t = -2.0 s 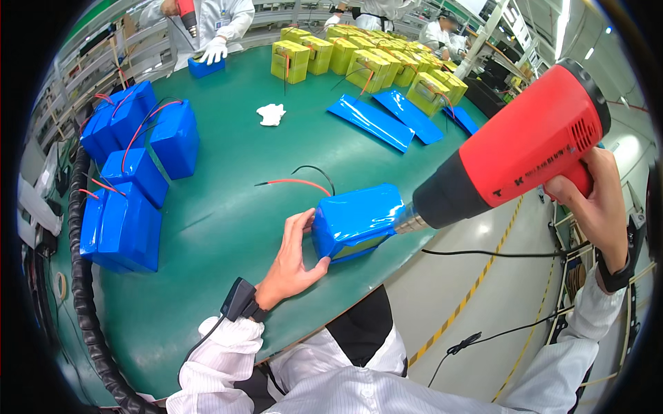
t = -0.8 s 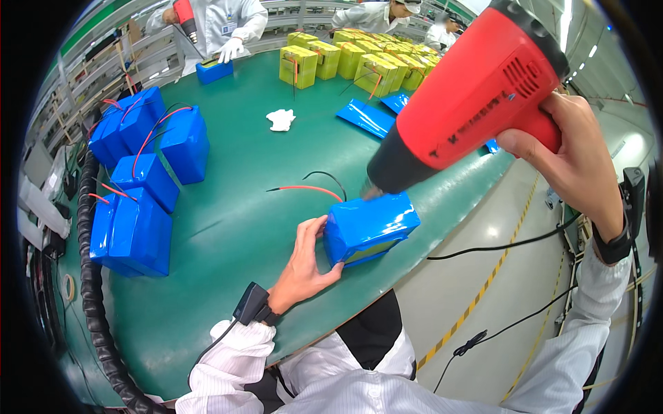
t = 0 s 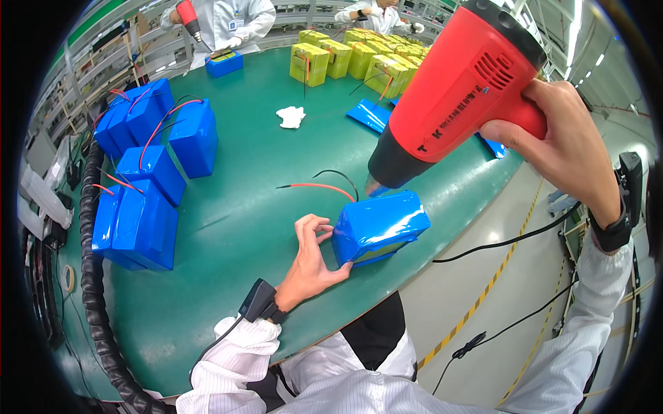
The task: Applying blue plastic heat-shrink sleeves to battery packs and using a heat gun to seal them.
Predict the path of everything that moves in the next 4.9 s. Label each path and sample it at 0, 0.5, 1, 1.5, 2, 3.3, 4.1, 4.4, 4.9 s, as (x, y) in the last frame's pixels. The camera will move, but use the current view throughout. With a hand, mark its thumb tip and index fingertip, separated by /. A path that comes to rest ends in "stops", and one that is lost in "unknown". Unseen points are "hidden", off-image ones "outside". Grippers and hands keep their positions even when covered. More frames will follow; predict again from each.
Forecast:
red heat gun: (458, 95) (451, 95) (510, 127) (536, 166) (528, 264) (490, 262) (468, 285) (460, 296) (465, 286)
battery pack in blue sleeve: (379, 228) (380, 227) (379, 229) (379, 224) (374, 224) (397, 212) stops
left hand: (349, 262)/(327, 216) (347, 262)/(324, 223) (344, 263)/(322, 227) (340, 264)/(321, 227) (336, 264)/(322, 227) (354, 255)/(331, 223) (330, 229)/(339, 220) (311, 227)/(316, 225) (310, 230)/(314, 219)
right hand: (499, 132)/(513, 103) (493, 126)/(510, 99) (535, 155)/(546, 152) (552, 210)/(567, 176) (530, 289)/(540, 281) (489, 282)/(497, 274) (467, 309)/(479, 295) (458, 321)/(472, 307) (461, 314)/(471, 302)

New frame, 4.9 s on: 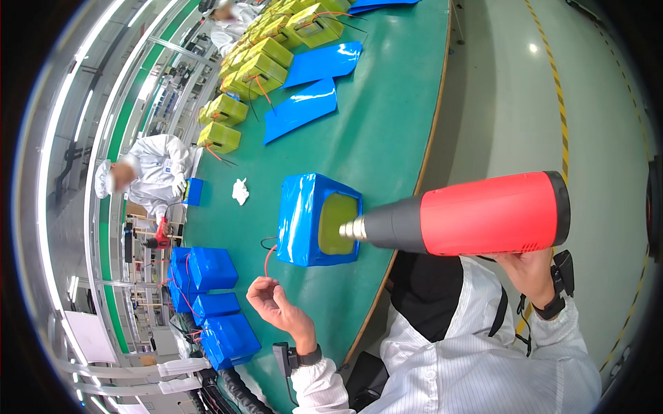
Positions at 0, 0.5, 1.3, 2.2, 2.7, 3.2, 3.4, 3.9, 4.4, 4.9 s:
red heat gun: (471, 217) (468, 236) (462, 241) (467, 261) (469, 259) (475, 250) (479, 244) (467, 246) (480, 227) (497, 198)
left hand: (277, 288)/(268, 284) (276, 287)/(263, 278) (275, 284)/(263, 274) (281, 284)/(269, 273) (283, 279)/(270, 258) (305, 262)/(293, 238) (309, 253)/(290, 232) (264, 246)/(257, 227) (271, 246)/(262, 228) (299, 259)/(277, 234)
right hand: (484, 260)/(493, 232) (484, 268)/(495, 240) (480, 268)/(491, 245) (481, 289)/(492, 262) (488, 286)/(498, 262) (489, 288)/(500, 260) (499, 274)/(506, 252) (494, 279)/(498, 257) (496, 264)/(504, 240) (512, 232)/(516, 218)

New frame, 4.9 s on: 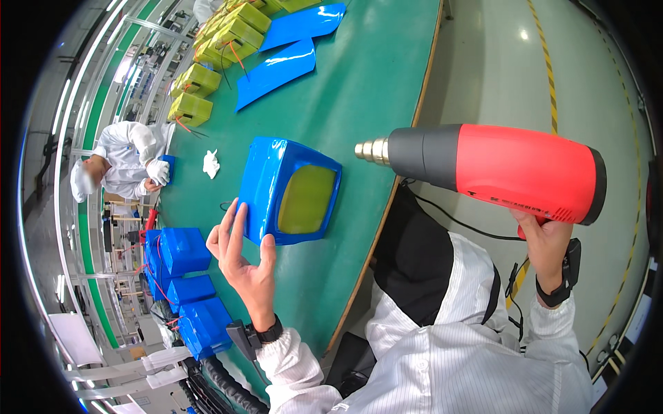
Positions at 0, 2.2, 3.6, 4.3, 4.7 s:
red heat gun: (497, 168) (461, 208) (457, 200) (460, 202) (453, 213)
left hand: (271, 235)/(245, 207) (237, 248)/(218, 224) (223, 201)/(204, 177) (276, 174)/(260, 141) (282, 176)/(273, 141)
right hand: (515, 206)/(518, 191) (487, 252)/(496, 221) (479, 249)/(490, 224) (482, 251)/(497, 225) (477, 261)/(502, 224)

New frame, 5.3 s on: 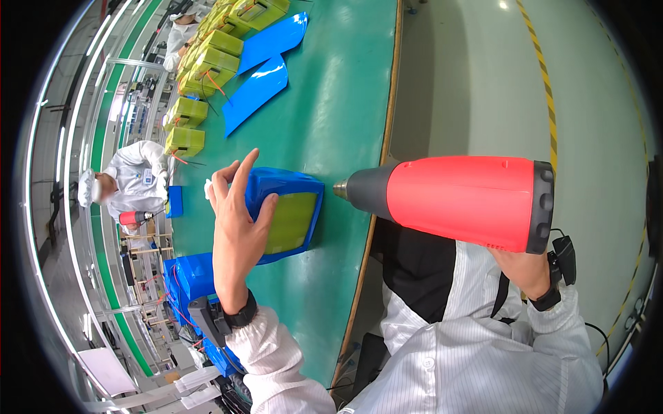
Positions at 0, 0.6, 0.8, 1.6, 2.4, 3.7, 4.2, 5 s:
red heat gun: (451, 200) (456, 197) (456, 193) (437, 203) (455, 203) (454, 177) (455, 176) (450, 215)
battery pack in blue sleeve: (278, 213) (280, 212) (279, 215) (274, 215) (273, 213) (262, 195) stops
left hand: (270, 203)/(248, 149) (265, 209)/(249, 157) (263, 212)/(249, 160) (260, 234)/(223, 175) (245, 259)/(226, 236) (215, 172)/(227, 154) stops
right hand: (479, 245)/(503, 207) (485, 242)/(502, 212) (486, 241)/(502, 211) (476, 231)/(487, 214) (487, 253)/(508, 206) (495, 225)/(498, 199) (492, 225)/(494, 198) (489, 256)/(492, 225)

